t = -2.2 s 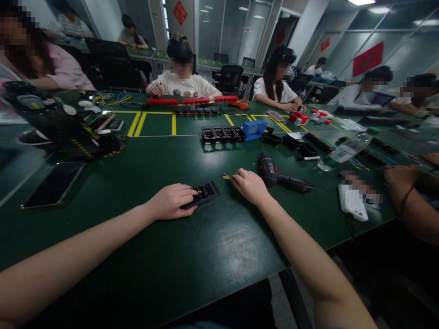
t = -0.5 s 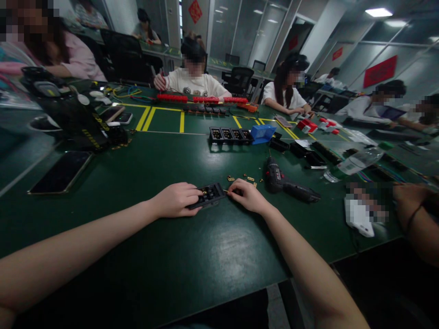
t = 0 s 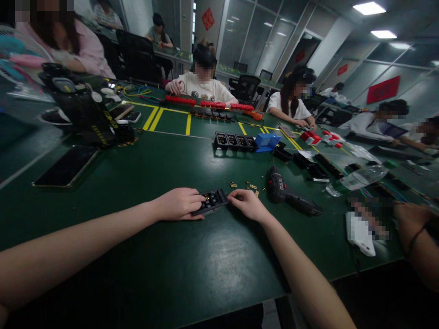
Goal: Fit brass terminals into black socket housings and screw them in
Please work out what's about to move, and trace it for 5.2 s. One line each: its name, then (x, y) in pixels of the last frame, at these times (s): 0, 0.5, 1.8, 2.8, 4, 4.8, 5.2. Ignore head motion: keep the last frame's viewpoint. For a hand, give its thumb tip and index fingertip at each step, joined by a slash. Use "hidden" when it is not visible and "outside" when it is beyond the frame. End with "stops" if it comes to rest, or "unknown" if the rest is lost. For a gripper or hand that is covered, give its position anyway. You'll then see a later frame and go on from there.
left hand: (204, 217)/(197, 210) (204, 221)/(195, 211) (204, 221)/(195, 211) (204, 221)/(196, 211) (204, 215)/(209, 209) stops
right hand: (228, 197)/(227, 201) (223, 201)/(228, 206) (218, 203)/(221, 207) (224, 191)/(231, 204) (217, 200)/(219, 210) (249, 189)/(248, 189) (247, 189)/(246, 187)

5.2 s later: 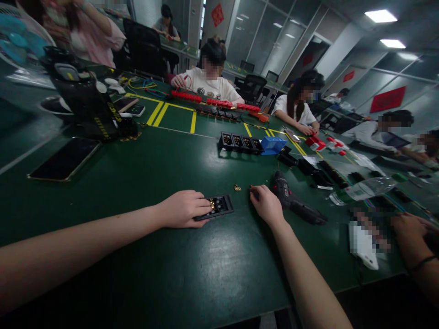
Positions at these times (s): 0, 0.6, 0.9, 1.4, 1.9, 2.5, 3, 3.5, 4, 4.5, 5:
black socket housing: (217, 207) (217, 207) (217, 207) (217, 206) (209, 208) (208, 208) (208, 208) (210, 207) (215, 206) stops
right hand: (252, 193)/(250, 191) (250, 193)/(249, 189) (249, 192)/(248, 192) (248, 192)/(248, 193) (219, 209)/(219, 207) (216, 206)/(220, 207) (215, 204)/(219, 208) (216, 215)/(217, 215) (247, 187)/(242, 182) (287, 207)/(287, 193) (284, 215)/(285, 207)

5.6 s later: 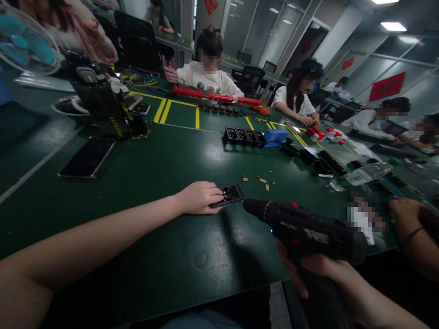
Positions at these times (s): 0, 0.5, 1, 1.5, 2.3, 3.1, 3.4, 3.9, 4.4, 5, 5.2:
black cordless drill: (309, 232) (305, 229) (305, 229) (306, 230) (316, 232) (290, 189) (295, 190) stops
brass terminal: (245, 179) (245, 179) (245, 179) (245, 179) (245, 179) (245, 179) (245, 179) (239, 189) (242, 190) stops
right hand: (298, 255)/(281, 252) (292, 253)/(282, 255) (292, 254)/(281, 257) (293, 254)/(277, 254) (302, 254)/(285, 243) (299, 197)/(292, 185) (281, 186)/(278, 180) (247, 191)/(244, 188) (265, 184)/(265, 183) (260, 185)/(258, 185) (254, 190)/(253, 190)

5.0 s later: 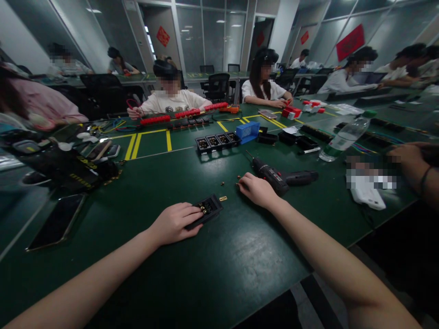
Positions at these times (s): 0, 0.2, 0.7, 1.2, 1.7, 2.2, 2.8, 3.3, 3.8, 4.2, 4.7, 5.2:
brass terminal: (223, 198) (223, 198) (223, 196) (232, 191) (234, 190) (233, 192) (230, 192) (230, 186) (230, 188) (232, 188) (233, 190) (230, 191)
right hand: (239, 186)/(239, 187) (234, 194)/(234, 194) (224, 198)/(225, 197) (233, 192)/(230, 191) (234, 192)/(232, 191) (232, 192)/(232, 192) (230, 194)/(231, 193) (234, 189)/(227, 186) (234, 190)/(229, 188) (234, 191)/(230, 190) (231, 193)/(238, 196) (232, 192)/(231, 192)

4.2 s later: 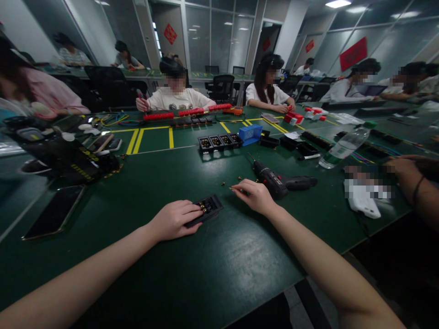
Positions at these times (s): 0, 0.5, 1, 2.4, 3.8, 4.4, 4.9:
brass terminal: (233, 188) (234, 190) (231, 191) (231, 193) (229, 192) (230, 187) (222, 200)
right hand: (235, 191)/(231, 190) (232, 194)/(239, 197) (233, 192)/(231, 192) (232, 194)/(230, 194) (232, 192)/(229, 191) (233, 187)/(233, 181) (223, 199)/(223, 193)

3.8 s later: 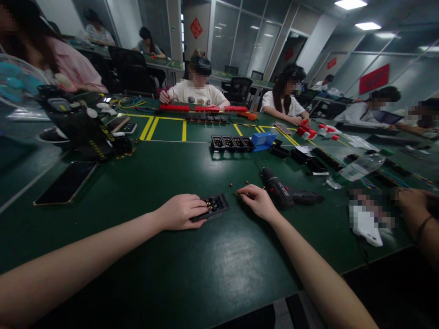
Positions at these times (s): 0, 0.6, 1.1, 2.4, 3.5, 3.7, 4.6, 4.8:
brass terminal: (237, 194) (238, 189) (229, 200) hidden hidden hidden hidden hidden
right hand: (240, 195)/(236, 193) (242, 190)/(241, 184) (231, 200)/(230, 194) (220, 208)/(216, 203) (221, 211)/(217, 206) (220, 210)/(219, 205) (222, 193)/(219, 199) (220, 200)/(218, 199)

